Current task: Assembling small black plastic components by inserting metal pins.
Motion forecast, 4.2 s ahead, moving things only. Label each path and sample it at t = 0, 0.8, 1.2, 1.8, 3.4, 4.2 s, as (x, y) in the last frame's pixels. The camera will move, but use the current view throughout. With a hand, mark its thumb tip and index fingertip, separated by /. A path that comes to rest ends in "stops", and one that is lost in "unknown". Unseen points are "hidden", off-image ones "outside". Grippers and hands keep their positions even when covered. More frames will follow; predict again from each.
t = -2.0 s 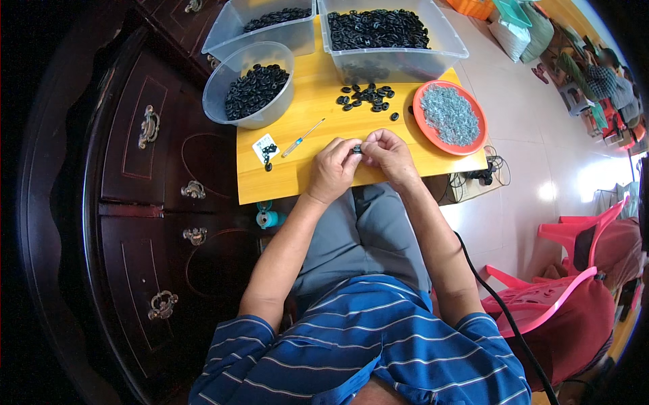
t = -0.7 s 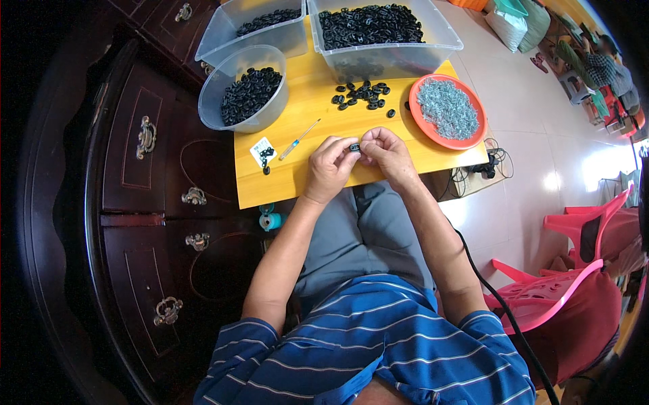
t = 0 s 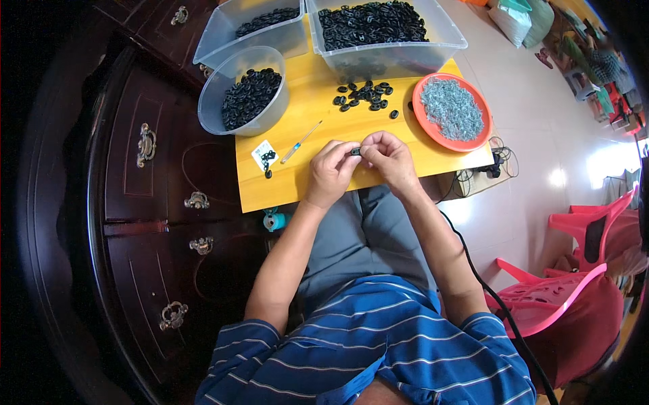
small black oval plastic component: (356, 152) (354, 154) (357, 154) (354, 165) hidden hidden
left hand: (356, 157)/(357, 147) (357, 162)/(357, 146) (360, 163)/(360, 144) (353, 166)/(353, 159) (372, 103)/(373, 96) (371, 110)/(367, 109)
right hand: (363, 149)/(364, 147) (365, 152)/(364, 147) (364, 153)/(364, 147) (364, 162)/(364, 157) (359, 165)/(356, 161) (359, 161)/(357, 157)

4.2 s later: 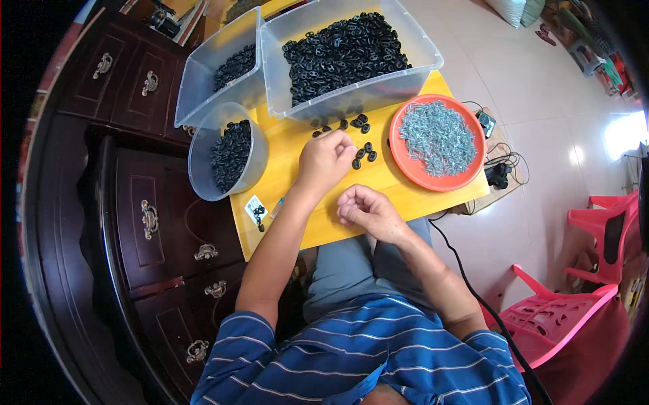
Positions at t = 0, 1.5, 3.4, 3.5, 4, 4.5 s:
small metal pin: hidden hidden hidden hidden (337, 206) (327, 217)
left hand: (351, 150)/(348, 149) (408, 160)/(409, 159) (370, 172)/(368, 167) (350, 173)/(349, 170) (331, 210)/(331, 207) (322, 220)/(321, 218)
right hand: (343, 210)/(341, 206) (346, 216)/(347, 213) (343, 213)/(343, 210) (343, 212)/(342, 208) (342, 205)/(340, 208) (331, 218)/(332, 219)

